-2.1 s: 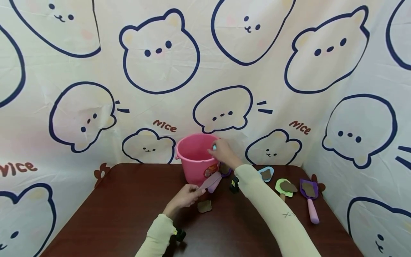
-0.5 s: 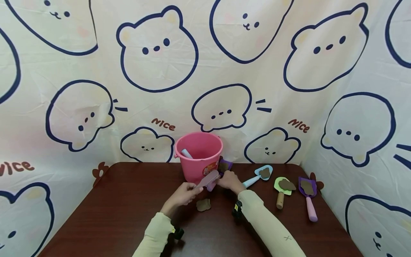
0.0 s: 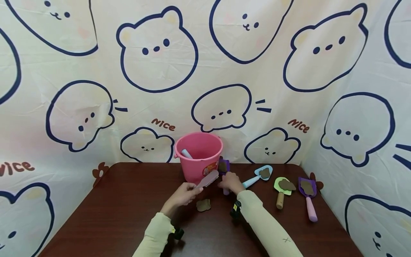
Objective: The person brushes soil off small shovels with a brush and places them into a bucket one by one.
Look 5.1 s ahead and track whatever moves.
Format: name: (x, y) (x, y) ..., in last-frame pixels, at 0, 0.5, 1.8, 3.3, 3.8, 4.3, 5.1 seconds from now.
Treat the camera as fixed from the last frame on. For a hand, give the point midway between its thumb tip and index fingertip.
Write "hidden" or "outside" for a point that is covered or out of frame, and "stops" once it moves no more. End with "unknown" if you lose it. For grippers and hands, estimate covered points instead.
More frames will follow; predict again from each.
pink brush: (206, 181) (206, 181) (210, 182) (216, 184) (208, 181) (207, 179) (223, 185)
purple shovel with pink handle: (224, 174) (227, 175) (233, 188) stops
flat brown piece of soil: (223, 166) (222, 169) (225, 183) (212, 179) (207, 176) (204, 197) (204, 197)
left hand: (195, 193) (196, 194) (199, 193) (204, 195) (196, 192) (195, 190) (212, 198)
right hand: (217, 185) (223, 182) (235, 194) stops

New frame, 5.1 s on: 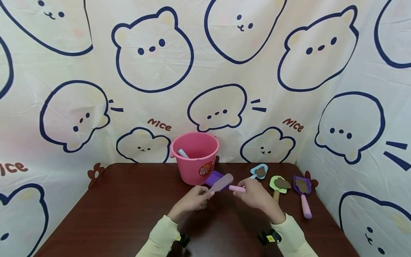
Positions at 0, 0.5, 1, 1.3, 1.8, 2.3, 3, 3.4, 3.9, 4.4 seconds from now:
pink brush: (220, 184) (219, 185) (213, 182) (210, 181) (204, 179) (203, 179) (215, 181) (222, 182) (221, 183) (217, 183)
left hand: (208, 197) (207, 197) (200, 195) (198, 193) (193, 191) (191, 191) (202, 194) (210, 196) (210, 196) (204, 196)

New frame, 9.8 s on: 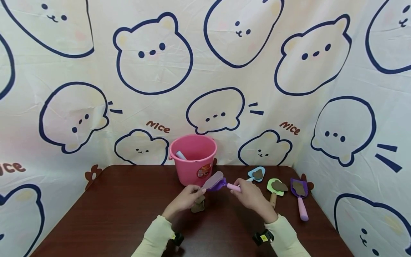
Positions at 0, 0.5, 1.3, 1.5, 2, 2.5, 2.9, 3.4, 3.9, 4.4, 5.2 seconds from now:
pink brush: (211, 182) (215, 182) (207, 180) (205, 180) (204, 179) (212, 179) (216, 182) (211, 181) (205, 180) (202, 178) (214, 180)

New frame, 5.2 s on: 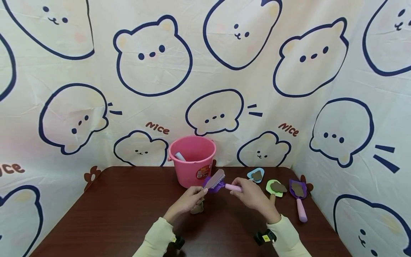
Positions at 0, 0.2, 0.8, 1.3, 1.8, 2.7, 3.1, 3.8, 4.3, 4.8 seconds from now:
pink brush: (213, 181) (216, 181) (212, 182) (206, 181) (204, 181) (214, 183) (212, 183) (206, 182) (204, 182) (201, 180)
left hand: (202, 195) (204, 195) (202, 195) (194, 194) (193, 194) (203, 196) (202, 197) (195, 195) (193, 195) (190, 193)

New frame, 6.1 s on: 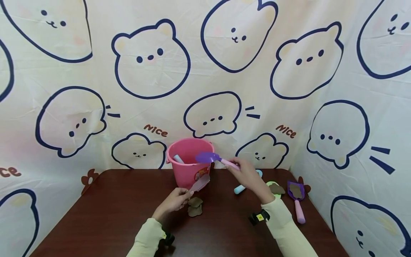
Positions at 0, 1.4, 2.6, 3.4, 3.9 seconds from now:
purple shovel with pink handle: (219, 159) (201, 157) (204, 155) (207, 153) (188, 157)
right hand: (221, 165) (198, 156) (197, 155) (202, 150) (210, 147)

